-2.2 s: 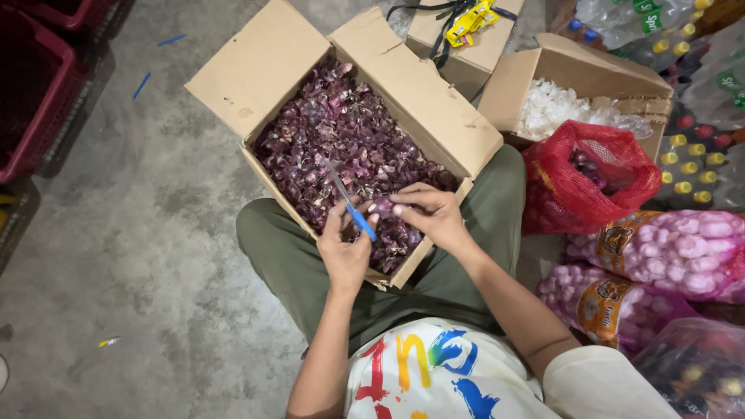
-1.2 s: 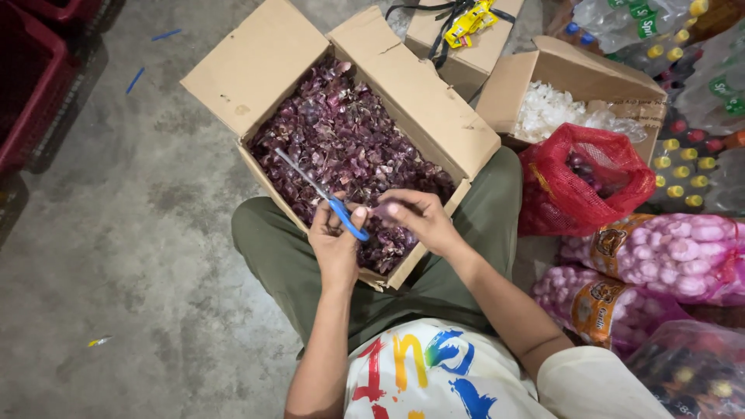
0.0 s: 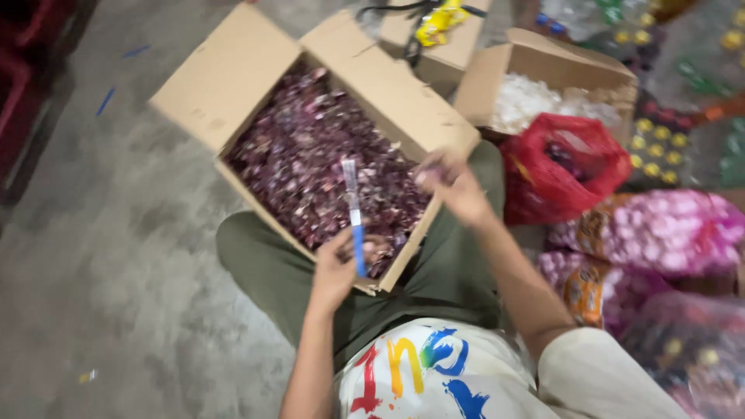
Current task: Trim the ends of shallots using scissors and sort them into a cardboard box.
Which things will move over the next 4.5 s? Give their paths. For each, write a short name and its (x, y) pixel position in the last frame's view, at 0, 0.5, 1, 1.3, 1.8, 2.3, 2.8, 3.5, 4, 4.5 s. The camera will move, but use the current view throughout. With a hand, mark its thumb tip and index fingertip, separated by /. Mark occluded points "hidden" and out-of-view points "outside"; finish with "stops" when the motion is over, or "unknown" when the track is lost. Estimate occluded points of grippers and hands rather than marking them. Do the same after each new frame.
blue-handled scissors: (355, 219) (336, 216) (343, 216) (341, 218) (325, 227) (319, 215) (327, 215) (312, 202) (344, 235) (348, 230)
pale pink shallot: hidden hidden hidden hidden hidden hidden hidden (362, 200) (363, 193) (367, 180)
left hand: (373, 247)/(371, 223) (353, 233)/(348, 215) (358, 234)/(355, 218) (354, 236)/(350, 220) (338, 242)/(337, 235) (331, 230)/(329, 219) (340, 227)/(335, 221) (326, 215)/(321, 208) (355, 250)/(350, 242) (355, 247)/(341, 227)
right hand: (421, 179)/(424, 169) (525, 145)/(523, 136) (505, 139)/(488, 146) (493, 181)/(480, 186) (517, 227)/(525, 216) (398, 185)/(398, 161) (387, 246)/(392, 220) (369, 211)/(365, 189) (362, 203)/(361, 185) (376, 185)/(366, 170)

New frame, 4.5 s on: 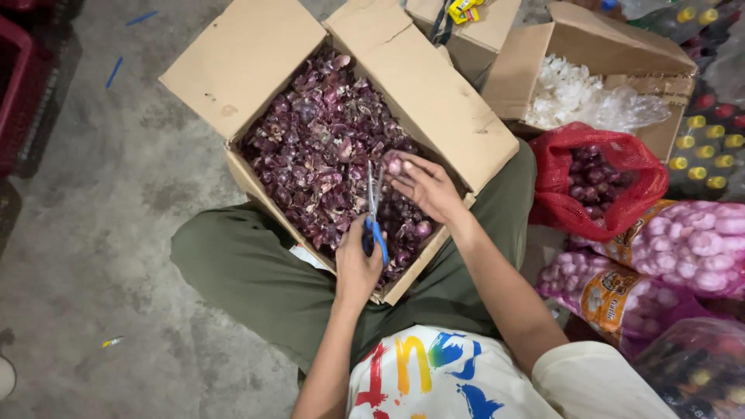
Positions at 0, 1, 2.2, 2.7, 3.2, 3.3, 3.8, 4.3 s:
blue-handled scissors: (374, 216) (384, 213) (391, 211) (396, 212) (394, 212) (391, 211) (400, 216) (358, 200)
pale pink shallot: (395, 165) (392, 191) (407, 186) (417, 185) (413, 186) (414, 187) (416, 186) (390, 202)
left hand: (380, 234)/(367, 214) (386, 236)/(370, 202) (385, 236)/(383, 204) (389, 240)/(384, 204) (388, 239)/(383, 204) (385, 238)/(377, 202) (389, 239)/(387, 211) (381, 218)/(372, 195)
right hand: (403, 171)/(394, 155) (397, 202)/(394, 180) (420, 186)/(403, 174) (430, 176)/(414, 181) (424, 179)/(408, 181) (426, 175)/(411, 181) (427, 173)/(411, 183) (394, 214)/(387, 190)

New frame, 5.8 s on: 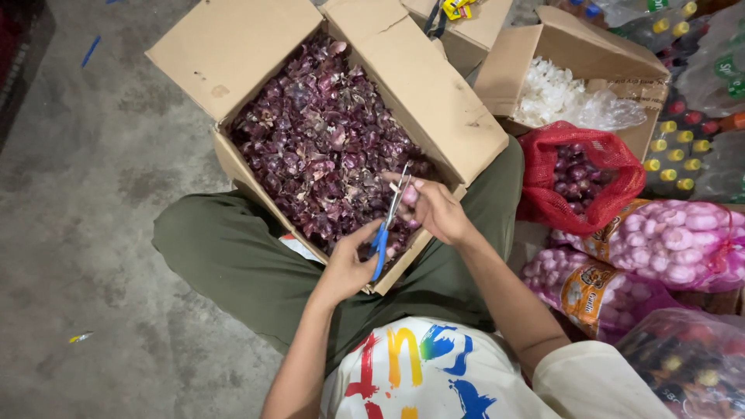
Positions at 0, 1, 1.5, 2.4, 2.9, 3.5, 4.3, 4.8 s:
blue-handled scissors: (388, 223) (345, 214) (349, 213) (388, 214) (391, 222) (376, 214) (340, 194) (369, 202)
pale pink shallot: (410, 194) (597, 174) hidden hidden hidden hidden hidden hidden
dark purple shallot: hidden hidden hidden (408, 177) (412, 192) (409, 181) (398, 200) (397, 197)
left hand: (390, 251)/(384, 221) (360, 231)/(358, 210) (365, 230)/(359, 209) (387, 241)/(379, 211) (399, 246)/(404, 216) (387, 236)/(387, 211) (374, 212)/(353, 191) (389, 210)/(368, 191)
right hand: (418, 181)/(389, 177) (587, 161)/(614, 148) (397, 187)/(397, 186) (423, 166)/(403, 166) (417, 179)/(405, 186) (417, 186)/(407, 169) (394, 215)/(392, 196) (406, 200)/(397, 183)

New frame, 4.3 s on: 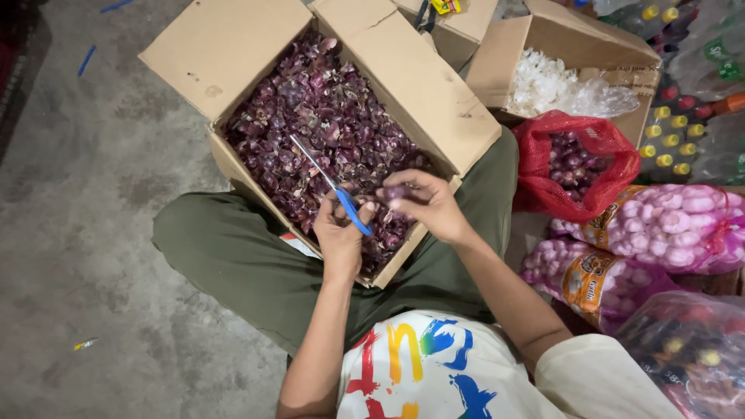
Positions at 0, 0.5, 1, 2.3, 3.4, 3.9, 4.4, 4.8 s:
blue-handled scissors: (336, 190) (366, 196) (387, 210) (345, 205) (351, 204) (345, 208) (352, 207) (374, 208)
dark purple shallot: (395, 193) (393, 190) (411, 163) hidden hidden hidden hidden hidden
left hand: (371, 206)/(350, 187) (386, 203)/(363, 185) (384, 237)/(371, 203) (361, 222)/(355, 204) (367, 223)/(360, 204) (362, 223)/(354, 205) (368, 225)/(358, 208) (380, 227)/(368, 205)
right hand: (391, 209)/(388, 190) (402, 193)/(393, 176) (426, 168)/(421, 152) (574, 155)/(597, 135) unknown

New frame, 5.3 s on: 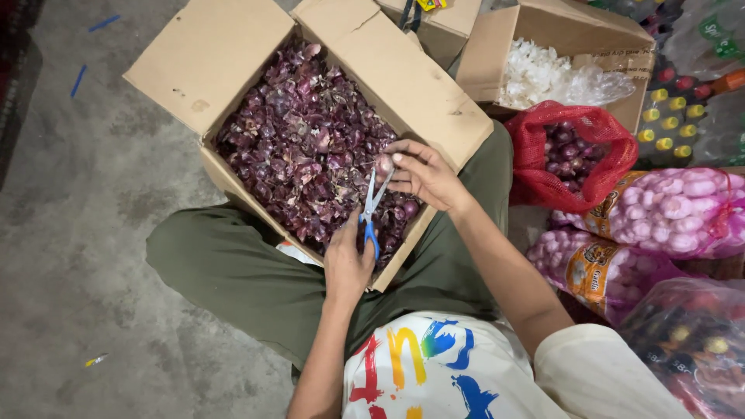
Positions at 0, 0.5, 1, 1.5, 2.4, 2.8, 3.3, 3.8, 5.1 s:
blue-handled scissors: (369, 211) (365, 210) (367, 211) (365, 210) (366, 206) (376, 210) (373, 208) (353, 204) (334, 202)
pinkish-purple shallot: (384, 164) (385, 160) (383, 186) (387, 176) (383, 169) (389, 174) (382, 181) (387, 181) (361, 207)
left hand: (369, 238)/(355, 208) (366, 237)/(351, 205) (364, 235)/(354, 200) (370, 228)/(354, 200) (373, 226)/(358, 202) (386, 231)/(373, 207) (384, 228)/(382, 208) (369, 218)/(366, 200) (359, 215)/(350, 198)
right hand: (400, 157)/(387, 152) (403, 159)/(387, 149) (392, 183)/(380, 179) (399, 173)/(381, 162) (399, 166)/(390, 161) (397, 171)/(381, 166) (393, 178)/(377, 168) (396, 176)/(383, 171) (372, 214)/(366, 203)

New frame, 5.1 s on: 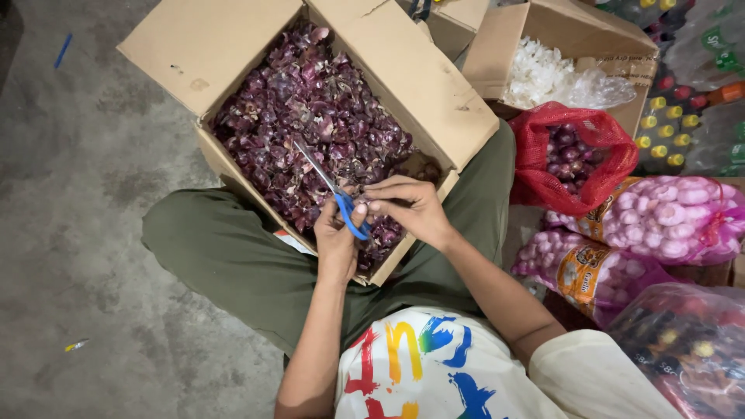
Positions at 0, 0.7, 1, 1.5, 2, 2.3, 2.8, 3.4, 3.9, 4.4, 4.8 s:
blue-handled scissors: (336, 192) (364, 203) (335, 200) (341, 191) (348, 197) (389, 202) (386, 197) (381, 198) (387, 201) stops
pinkish-purple shallot: (364, 198) (374, 195) (494, 150) hidden hidden hidden hidden hidden hidden hidden hidden
small pink shallot: hidden hidden hidden hidden (387, 155) (403, 161) (400, 176) (399, 176) (405, 173) (407, 179) (406, 179)
left hand: (361, 206)/(353, 188) (370, 219)/(354, 188) (362, 211)/(343, 191) (359, 204)/(357, 189) (367, 214)/(360, 194) (395, 227)/(382, 193) (383, 224)/(377, 188) (379, 224)/(369, 185) (382, 230)/(373, 188) stops
right hand: (375, 206)/(370, 194) (377, 207)/(371, 187) (488, 156)/(498, 144) (462, 162)/(462, 150) (404, 154)/(402, 147) (421, 163)/(411, 149) (416, 178)/(406, 166) (415, 174)/(407, 170) (421, 165)/(411, 163) (417, 169)/(408, 174) (419, 167)/(410, 169)

